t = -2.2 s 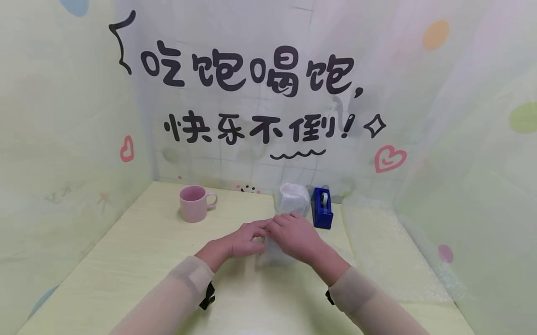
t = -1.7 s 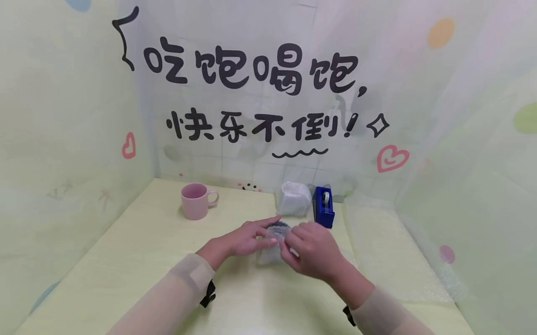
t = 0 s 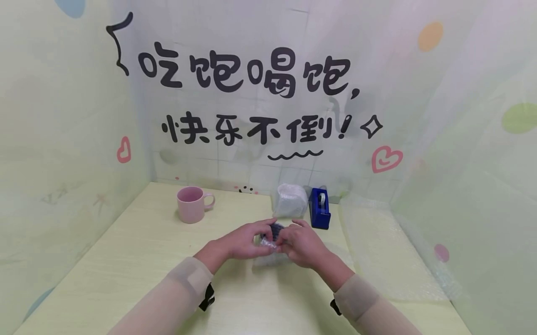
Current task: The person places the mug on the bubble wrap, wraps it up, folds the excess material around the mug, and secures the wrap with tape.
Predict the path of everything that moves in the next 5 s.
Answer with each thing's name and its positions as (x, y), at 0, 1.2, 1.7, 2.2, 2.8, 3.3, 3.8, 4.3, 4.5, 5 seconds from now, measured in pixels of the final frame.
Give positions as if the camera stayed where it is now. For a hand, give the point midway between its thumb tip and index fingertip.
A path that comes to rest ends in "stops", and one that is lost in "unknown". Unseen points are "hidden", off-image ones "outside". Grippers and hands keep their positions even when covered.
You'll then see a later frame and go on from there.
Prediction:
left hand: (264, 248) (263, 238) (265, 229) (273, 234) (273, 234) (275, 231) (279, 228) (277, 230) (274, 222) (273, 239)
right hand: (270, 248) (282, 242) (275, 246) (277, 242) (270, 291) (278, 236) (282, 230) (278, 234) (275, 243) (276, 245)

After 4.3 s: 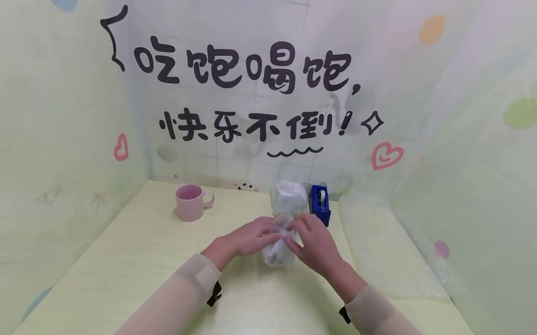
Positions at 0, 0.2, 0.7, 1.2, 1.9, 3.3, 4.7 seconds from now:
left hand: (276, 229) (274, 220) (273, 238) stops
right hand: (278, 232) (275, 242) (276, 244) (274, 242) (275, 244) (318, 208) (316, 208)

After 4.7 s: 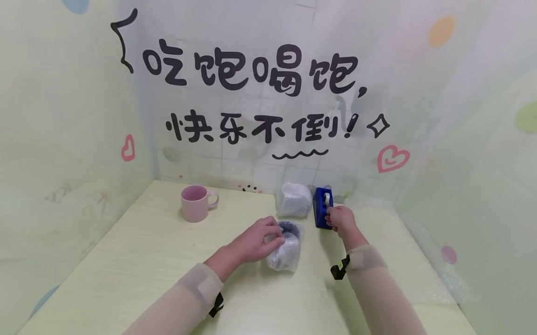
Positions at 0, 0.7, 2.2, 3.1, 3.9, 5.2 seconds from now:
strip of clear tape: (327, 205) (328, 213) hidden (324, 219) (323, 221) (321, 224)

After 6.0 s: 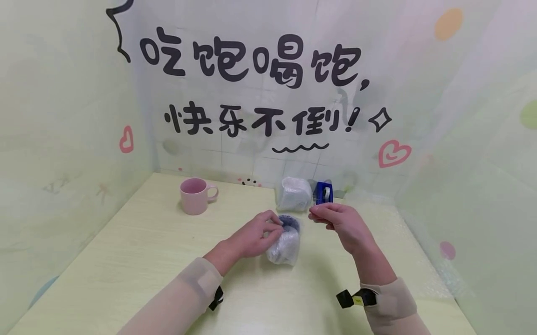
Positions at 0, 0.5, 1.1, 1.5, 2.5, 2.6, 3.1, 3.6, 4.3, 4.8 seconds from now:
strip of clear tape: (310, 215) (286, 215) (286, 212) (285, 214) (282, 217) hidden hidden hidden hidden hidden
left hand: (274, 233) (272, 233) (280, 238) (279, 240) (282, 237) (282, 237) (281, 238) (283, 238) (284, 238) (279, 219)
right hand: (302, 211) (281, 211) (280, 203) (277, 208) (273, 210) (273, 212) (273, 216) (274, 216) (276, 217) (295, 206)

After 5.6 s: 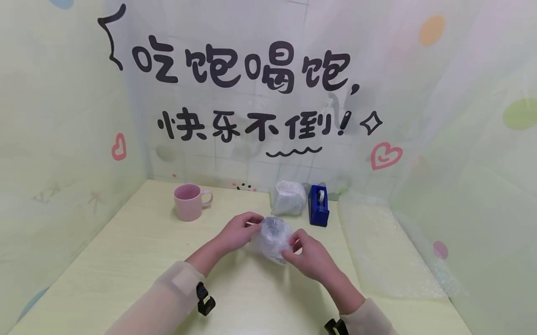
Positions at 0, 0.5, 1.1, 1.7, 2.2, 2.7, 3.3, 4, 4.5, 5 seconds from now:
blue-gray mug in bubble wrap: (274, 239) (269, 237) (256, 205) (258, 193) stops
clear bubble wrap sheet: (389, 248) (389, 248) (389, 248) (389, 248) (389, 248) (391, 247) (378, 236) (283, 250) (269, 264) (271, 265)
left hand: (256, 222) (245, 228) (236, 204) (240, 195) (243, 224) (234, 238) (231, 237) (231, 210) (233, 263) (231, 264)
right hand: (279, 250) (283, 239) (265, 210) (264, 203) (306, 216) (350, 246) (340, 230) (283, 284) (283, 281) (299, 263)

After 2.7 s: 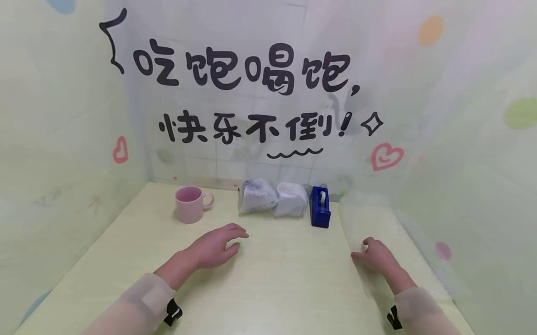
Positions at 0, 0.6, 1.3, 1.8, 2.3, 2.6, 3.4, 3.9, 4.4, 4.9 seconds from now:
pink mug: (190, 205) (190, 205) (190, 205) (190, 205) (190, 205) (190, 205) (190, 205) (191, 202) (219, 196) (280, 229)
clear bubble wrap sheet: (393, 248) (379, 238) (284, 252) (270, 266) stops
left hand: (235, 240) (232, 238) (232, 212) (234, 265) (232, 266) (232, 266) (204, 196) (183, 198) (216, 195) (272, 227)
right hand: (352, 247) (342, 231) (284, 286) (284, 282) (300, 264) (301, 265) unknown

